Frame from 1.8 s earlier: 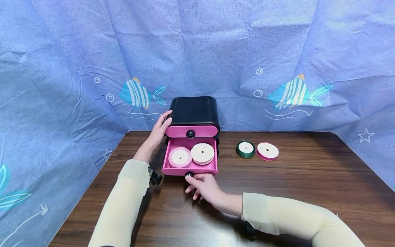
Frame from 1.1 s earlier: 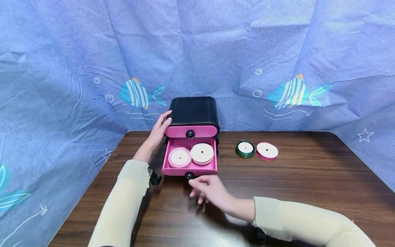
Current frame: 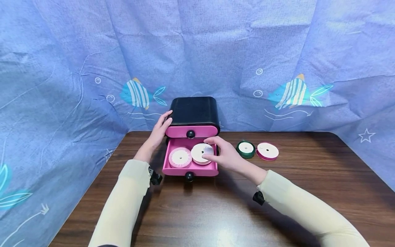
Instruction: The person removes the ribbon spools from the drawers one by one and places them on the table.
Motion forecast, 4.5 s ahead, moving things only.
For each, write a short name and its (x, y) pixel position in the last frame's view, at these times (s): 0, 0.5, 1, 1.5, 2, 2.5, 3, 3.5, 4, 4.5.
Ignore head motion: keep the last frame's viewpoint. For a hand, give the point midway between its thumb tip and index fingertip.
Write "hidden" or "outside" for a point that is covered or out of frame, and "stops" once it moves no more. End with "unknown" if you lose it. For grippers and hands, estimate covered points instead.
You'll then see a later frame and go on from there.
cream ribbon spool: (202, 153) (202, 153) (203, 153) (202, 154) (202, 153) (202, 151) (203, 150) (205, 150) (221, 151) (240, 154)
right hand: (204, 150) (201, 152) (200, 154) (199, 156) (199, 156) (199, 154) (199, 153) (202, 153) (218, 155) (238, 158)

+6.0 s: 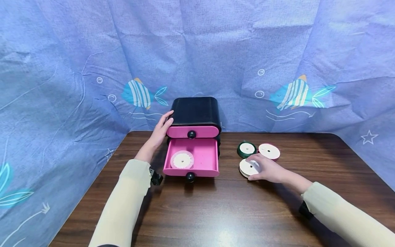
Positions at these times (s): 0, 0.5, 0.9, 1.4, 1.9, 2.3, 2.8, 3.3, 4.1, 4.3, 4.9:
right hand: (248, 171) (248, 172) (248, 169) (237, 160) (219, 159) (205, 158) (193, 157) (185, 161) (179, 158) (179, 158) (181, 155)

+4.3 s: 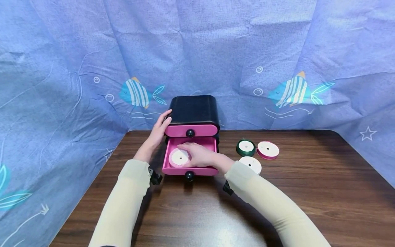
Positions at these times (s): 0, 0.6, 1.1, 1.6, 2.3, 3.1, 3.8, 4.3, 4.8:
light pink ribbon spool: (180, 158) (182, 155) (186, 154) (195, 156) (227, 143) (267, 153) (279, 166) (276, 168) (275, 166)
right hand: (178, 158) (179, 155) (184, 153) (193, 156) (227, 144) (268, 153) (280, 166) (277, 169) (274, 167)

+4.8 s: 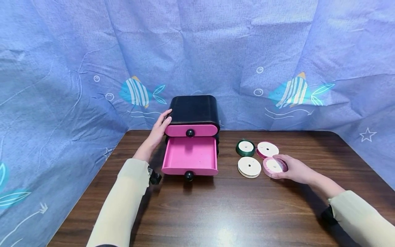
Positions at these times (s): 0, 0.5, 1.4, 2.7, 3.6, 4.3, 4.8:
pink drawer with black knob: (190, 161) (190, 161) (190, 161) (190, 161) (191, 161) (191, 156) (192, 151)
right hand: (274, 168) (277, 162) (240, 171) (201, 189) (185, 180) (187, 172) (188, 165)

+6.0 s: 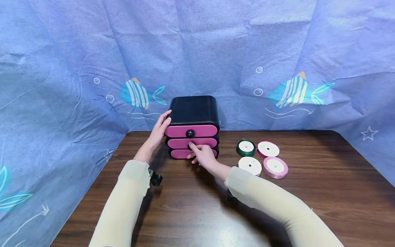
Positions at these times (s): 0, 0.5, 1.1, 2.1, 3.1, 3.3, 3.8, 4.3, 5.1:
pink drawer with black knob: (192, 154) (192, 154) (192, 154) (192, 155) (192, 161) (192, 163) (192, 165) stops
right hand: (189, 149) (189, 151) (190, 165) (190, 161) (188, 174) (188, 177) (188, 180) stops

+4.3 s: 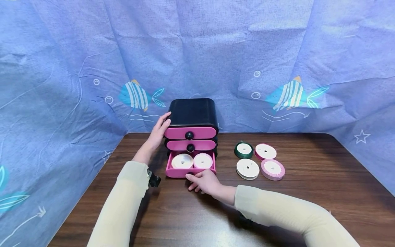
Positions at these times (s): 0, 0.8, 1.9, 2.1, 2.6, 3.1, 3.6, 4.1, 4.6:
pale pink and white ribbon spool: (203, 161) (203, 162) (203, 168) stops
right hand: (187, 181) (187, 183) (187, 191) (187, 193) (185, 198) (191, 176) (199, 163) (200, 168) (200, 170)

